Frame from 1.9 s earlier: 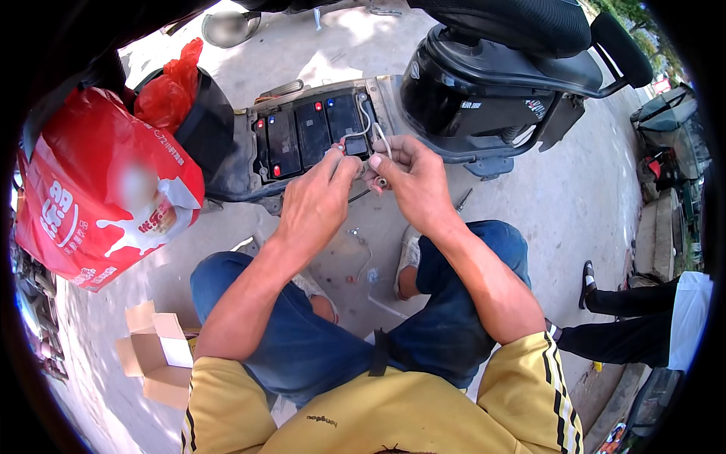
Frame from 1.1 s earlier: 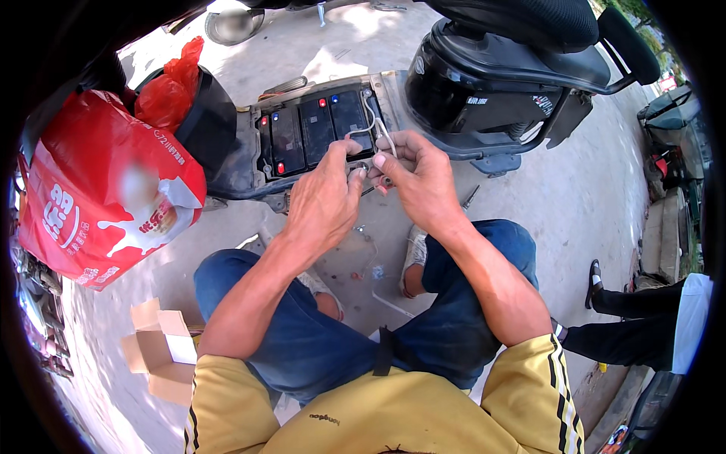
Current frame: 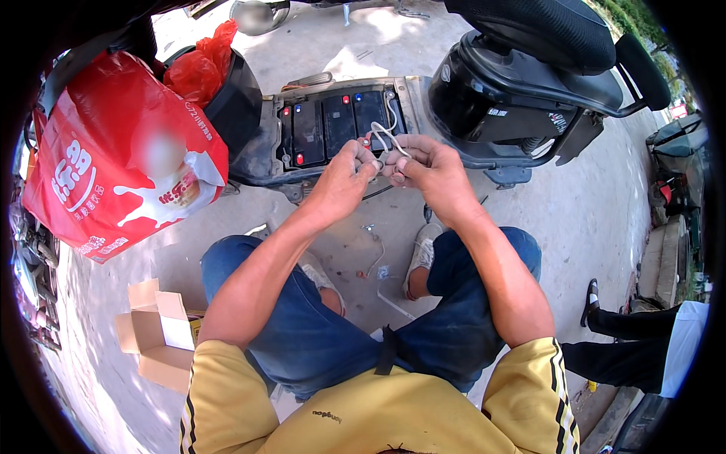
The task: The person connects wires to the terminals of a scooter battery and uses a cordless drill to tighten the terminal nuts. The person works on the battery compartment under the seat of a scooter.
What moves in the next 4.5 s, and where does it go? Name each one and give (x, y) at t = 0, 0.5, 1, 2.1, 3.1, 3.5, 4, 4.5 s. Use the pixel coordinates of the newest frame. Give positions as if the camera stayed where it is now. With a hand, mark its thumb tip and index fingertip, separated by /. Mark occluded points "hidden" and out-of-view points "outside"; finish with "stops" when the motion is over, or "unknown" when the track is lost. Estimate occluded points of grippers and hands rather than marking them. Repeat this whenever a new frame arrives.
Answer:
short white jumper wire with terminal ends: (389, 135) (383, 135) (384, 134) (365, 183) (363, 149) (351, 95) (342, 84) (342, 91)
left hand: (374, 164)/(368, 165) (378, 164)/(374, 163) (378, 162)/(372, 165) (363, 213)/(359, 212) (359, 181)/(356, 181) (347, 120)/(344, 124) (337, 107)/(336, 110) (337, 107)/(337, 110)
right hand: (399, 160)/(392, 143) (394, 169)/(386, 142) (399, 163)/(396, 140) (383, 208)/(373, 189) (385, 171)/(379, 156) (374, 105)/(372, 102) (363, 91)/(361, 92) (363, 89)/(367, 94)

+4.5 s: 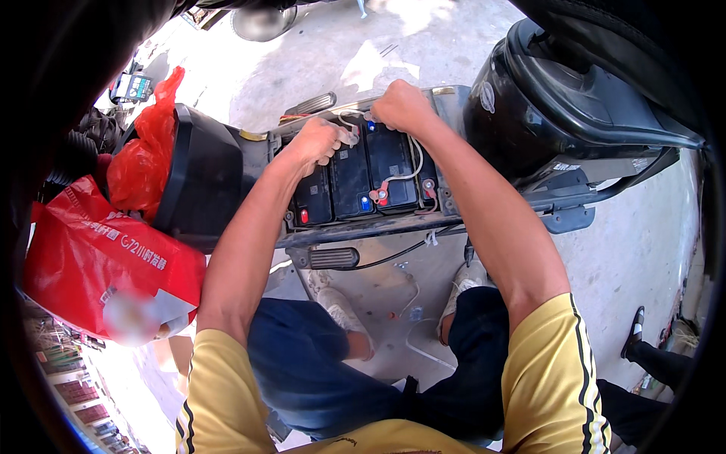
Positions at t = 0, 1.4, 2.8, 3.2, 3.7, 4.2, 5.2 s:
short white jumper wire with terminal ends: (353, 113) (368, 113) (358, 115) (357, 117) (358, 118) (355, 115) (356, 110)
left hand: (348, 138)/(348, 141) (350, 120)/(346, 122) (353, 131)/(352, 134) (354, 131)/(351, 134) (357, 133)/(355, 131) (351, 131)/(353, 130) (347, 120)/(346, 117)
right hand: (381, 108)/(387, 112) (395, 110)/(401, 114) (371, 126)/(367, 122) (373, 124)/(368, 120) (374, 124)/(367, 121) (376, 124)/(365, 119) (533, 304)/(543, 291)

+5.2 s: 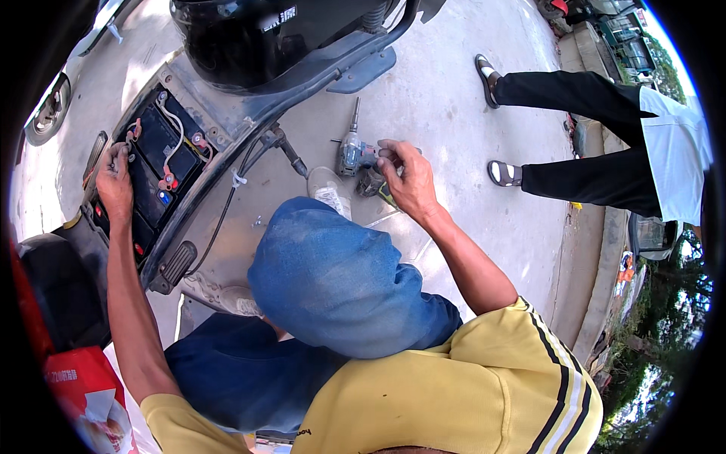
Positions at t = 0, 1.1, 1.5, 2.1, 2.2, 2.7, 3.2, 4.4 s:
short white jumper wire with terminal ends: (125, 133) (131, 129) (132, 127) (129, 134) (129, 133) (139, 131) stops
black and green cordless drill: (374, 184) (402, 137) (150, 97) (132, 109) (131, 109) (101, 127) (87, 134) (88, 135)
right hand: (382, 164)/(383, 147) (407, 187)/(403, 166) (178, 139)/(192, 133) (153, 139)/(159, 127) (151, 138)/(158, 129) (125, 148)/(138, 137) (113, 147)/(126, 127) (114, 147)/(128, 125)

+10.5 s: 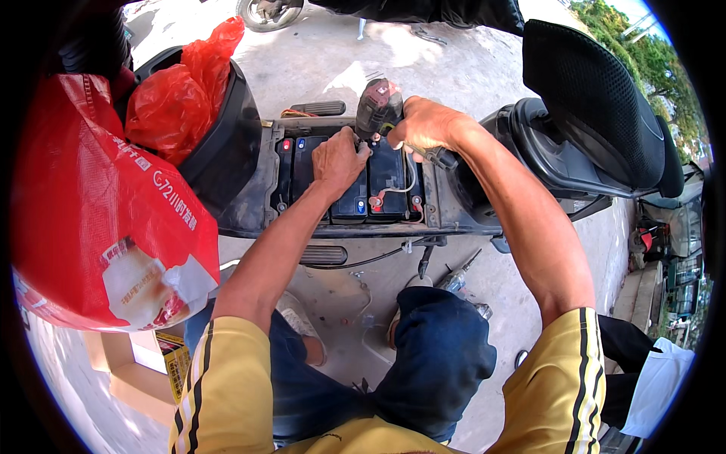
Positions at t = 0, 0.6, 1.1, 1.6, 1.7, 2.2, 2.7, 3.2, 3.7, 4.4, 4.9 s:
short white jumper wire with terminal ends: (374, 137) (374, 137) hidden hidden hidden hidden (366, 131) (361, 126) (354, 124) (358, 125) (366, 125)
black and green cordless drill: (382, 111) (381, 111) (377, 115) (378, 113) (378, 113) (378, 110) (434, 113) (528, 316) hidden hidden hidden
left hand: (367, 147)/(351, 142) (366, 147)/(351, 143) (367, 146)/(354, 141) (366, 145)/(352, 139) (365, 145)/(352, 139) (366, 145)/(352, 140) (365, 146)/(354, 140) (363, 138)/(356, 123) (340, 128)/(343, 124) (353, 130)/(354, 127) (369, 129)/(359, 119)
right hand: (394, 144)/(406, 146) (393, 143)/(403, 144) (391, 144)/(402, 145) (391, 144)/(400, 144) (392, 144)/(400, 144) (397, 144)/(406, 142) (448, 163)/(452, 156) (504, 333)/(511, 328) (419, 367)/(432, 366) (464, 418)/(484, 418) outside

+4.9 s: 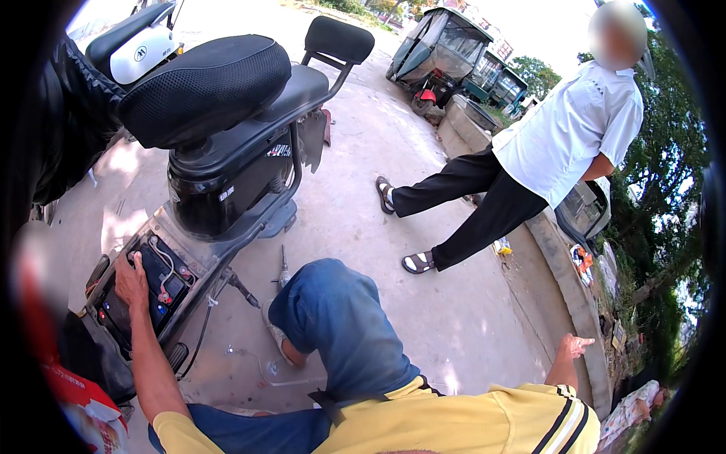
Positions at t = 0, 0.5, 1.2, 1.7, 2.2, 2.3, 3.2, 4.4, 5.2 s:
left hand: (133, 254)/(125, 254) (138, 254)/(131, 259) (148, 262)/(139, 261) (144, 259)/(137, 261) (143, 256)/(137, 259) (142, 254)/(136, 257) (129, 259)/(129, 261) (132, 271)/(133, 268) (127, 263)/(131, 257)
right hand: (574, 337)/(594, 342) (603, 326)/(618, 348) (615, 320)/(628, 336) (618, 320)/(631, 338) (642, 326)/(649, 350) (648, 320)/(653, 345) (213, 294)/(193, 276) (136, 259)/(135, 263) (140, 257)/(140, 263)

